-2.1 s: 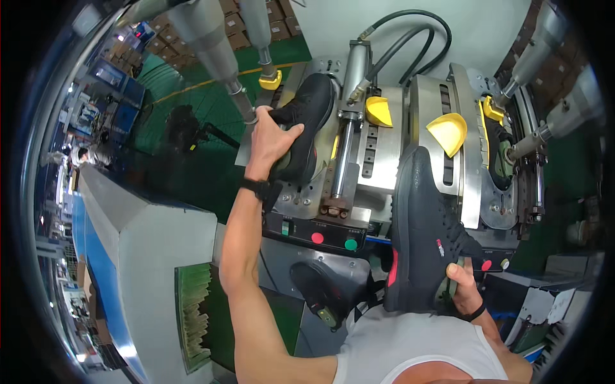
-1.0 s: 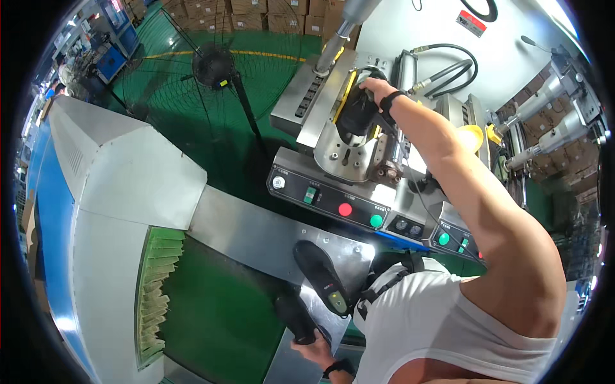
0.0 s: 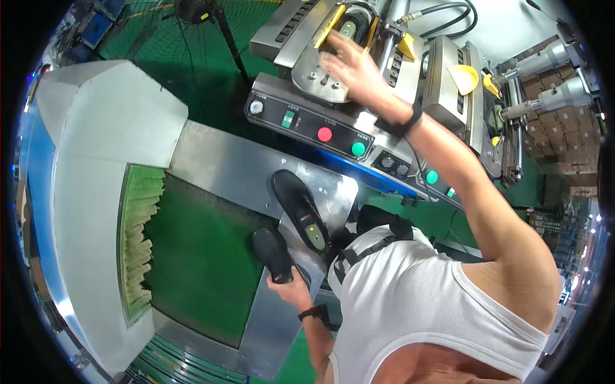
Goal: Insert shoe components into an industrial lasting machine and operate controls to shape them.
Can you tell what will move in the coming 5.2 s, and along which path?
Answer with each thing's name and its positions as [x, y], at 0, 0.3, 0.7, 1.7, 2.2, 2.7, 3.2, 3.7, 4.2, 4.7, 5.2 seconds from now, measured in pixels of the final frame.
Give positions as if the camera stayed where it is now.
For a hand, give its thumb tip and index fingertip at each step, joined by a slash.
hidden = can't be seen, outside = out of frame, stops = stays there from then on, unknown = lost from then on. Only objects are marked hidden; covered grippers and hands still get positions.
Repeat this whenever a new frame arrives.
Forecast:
black sneaker on green last: [300, 210] [300, 210] [300, 210] [312, 197] [361, 239] [484, 288] [483, 347] [480, 339] hidden hidden hidden
black sneaker on green last: [275, 254] [271, 251] [271, 256] [286, 251] [305, 238] [462, 265] [507, 298] [489, 336] stops
left hand: [293, 269]/[270, 276] [292, 266]/[267, 274] [300, 279]/[272, 279] [301, 280]/[277, 277] [315, 275]/[296, 257] [451, 285]/[453, 265] [503, 308]/[513, 291] [493, 312]/[505, 308] [330, 258]/[322, 250] [241, 285]/[237, 281] [149, 282]/[142, 282]
right hand: [328, 72]/[337, 46] [352, 170]/[345, 143] [366, 211]/[365, 182] [316, 222]/[332, 202] [381, 260]/[377, 247] [484, 317]/[482, 305] [482, 348]/[475, 356] [492, 344]/[493, 352] [430, 281]/[429, 274] [404, 266]/[403, 262] [424, 261]/[422, 260]

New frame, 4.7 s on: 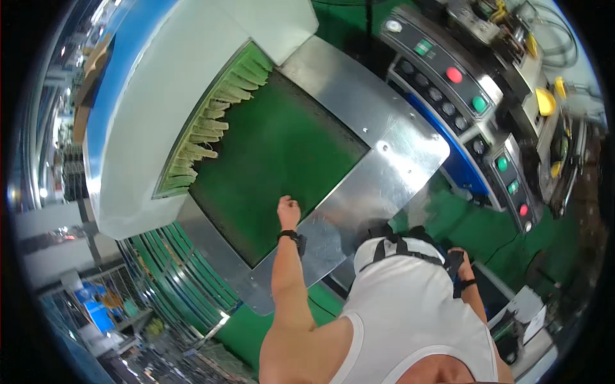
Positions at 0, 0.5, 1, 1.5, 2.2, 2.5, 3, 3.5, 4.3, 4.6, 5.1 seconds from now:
black sneaker on green last: [564, 147] [564, 147] [564, 147] [564, 147] [564, 147] [564, 147] [552, 145] [556, 154] [407, 163] [382, 144] [390, 140]
black sneaker on green last: hidden hidden hidden [249, 156] [539, 203] [560, 249] [569, 264] [570, 256] [562, 139] stops
left hand: [292, 201]/[289, 197] [198, 165]/[191, 163] [189, 160]/[187, 161] [250, 169]/[250, 169] [511, 202]/[526, 192] [554, 170]/[560, 154] [547, 152]/[548, 124] [555, 142]/[547, 131] [381, 176]/[366, 153] [362, 161]/[343, 141] [371, 170]/[357, 143]
right hand: [450, 254]/[450, 251] [472, 254]/[470, 254] [469, 235]/[468, 238] [441, 208]/[445, 204] [482, 209]/[493, 192] [530, 252]/[526, 235] [534, 282]/[529, 269] [538, 273]/[535, 264] [557, 134]/[559, 140] [552, 131]/[554, 137] [551, 129]/[555, 139]

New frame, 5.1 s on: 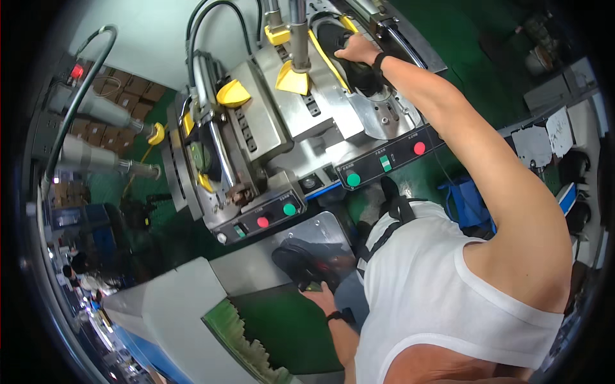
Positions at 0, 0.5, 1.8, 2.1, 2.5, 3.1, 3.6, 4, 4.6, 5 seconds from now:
black sneaker on green last: hidden hidden hidden hidden hidden hidden [255, 331] [267, 327] [299, 320] [284, 324]
left hand: [323, 285]/[299, 290] [323, 280]/[298, 286] [320, 278]/[296, 285] [323, 272]/[300, 279] [330, 256]/[308, 274] [265, 332]/[254, 333] [241, 324]/[243, 324] [268, 324]/[259, 330] [299, 336]/[296, 328] [251, 345]/[246, 319]
right hand: [338, 55]/[352, 45] [352, 203]/[344, 175] [420, 206]/[419, 193] [441, 195]/[447, 195] [388, 200]/[384, 190] [320, 271]/[303, 258] [327, 269]/[308, 256] [323, 270]/[306, 257] [307, 284]/[305, 270] [297, 304]/[295, 304]

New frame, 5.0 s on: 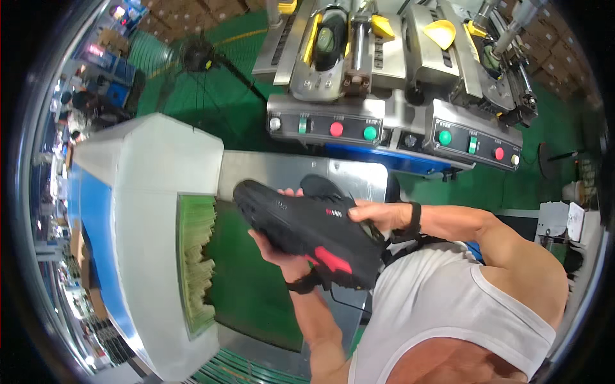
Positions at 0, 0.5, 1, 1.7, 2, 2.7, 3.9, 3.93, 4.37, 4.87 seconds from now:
black sneaker on green last: [329, 40] [329, 40] [328, 38] [286, 94] [291, 217] [317, 244] stops
black sneaker on green last: [312, 230] [415, 67] [462, 79] [371, 44] [321, 38] [338, 49] [324, 37] stops
left hand: [250, 237]/[269, 198] [331, 26]/[330, 27] [332, 45]/[312, 32] [287, 118]/[258, 108] [298, 230]/[276, 231] [336, 256]/[317, 261] [334, 251]/[312, 257] stops
right hand: [349, 210]/[329, 220] [451, 99]/[417, 86] [492, 126]/[468, 110] [390, 48]/[379, 48] [321, 22]/[324, 28] [331, 40]/[344, 35] [323, 51]/[318, 38] [320, 44]/[316, 33] [323, 57]/[323, 56] [328, 91]/[325, 83]

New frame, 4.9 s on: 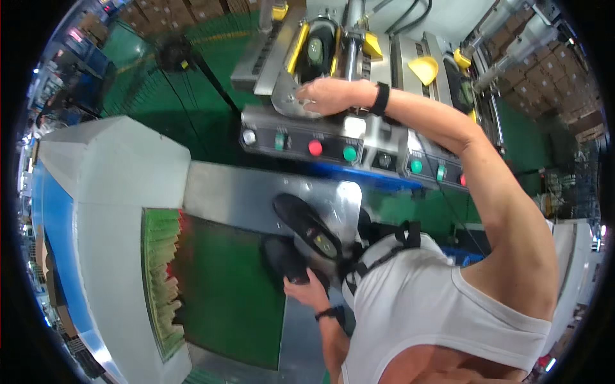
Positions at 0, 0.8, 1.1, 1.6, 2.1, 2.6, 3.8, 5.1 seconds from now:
black sneaker on green last: [288, 262] [291, 266] [290, 264] [292, 263] [293, 257] [305, 263] [534, 273] [538, 266]
black sneaker on green last: [307, 226] [307, 226] [307, 226] [305, 222] [310, 214] [369, 243] [517, 316] [528, 306]
left hand: [308, 271]/[286, 278] [306, 274]/[279, 281] [307, 274]/[282, 280] [319, 275]/[287, 277] [316, 268]/[292, 273] [312, 280]/[300, 272] [534, 279]/[539, 265] [448, 281]/[447, 279]
right hand: [314, 111]/[311, 102] [390, 198]/[388, 175] [409, 217]/[406, 198] [320, 248]/[321, 216] [318, 230]/[331, 209] [381, 249]/[376, 240] [523, 316]/[524, 326] [454, 288]/[450, 290]

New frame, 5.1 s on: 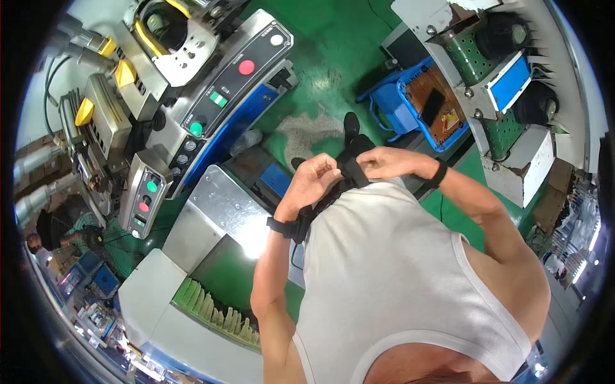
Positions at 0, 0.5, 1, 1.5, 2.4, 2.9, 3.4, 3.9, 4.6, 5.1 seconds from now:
black sneaker on green last: hidden hidden hidden hidden [253, 325] [258, 320] [252, 323] [218, 273] [236, 79] [279, 50]
left hand: [339, 174]/[336, 173] [289, 202]/[289, 197] [268, 207]/[266, 203] [281, 222]/[280, 220] [280, 289]/[278, 295] [262, 328]/[263, 329] [258, 327]/[258, 327] [228, 276]/[223, 273] [145, 50]/[142, 48] [177, 29]/[159, 42]
right hand: [361, 172]/[362, 174] [333, 126]/[325, 123] [324, 130]/[322, 124] [348, 146]/[353, 138] [274, 166]/[276, 160] [350, 148]/[359, 143] [271, 176]/[273, 171] [246, 260]/[218, 256] [270, 91]/[266, 66] [309, 73]/[317, 65]

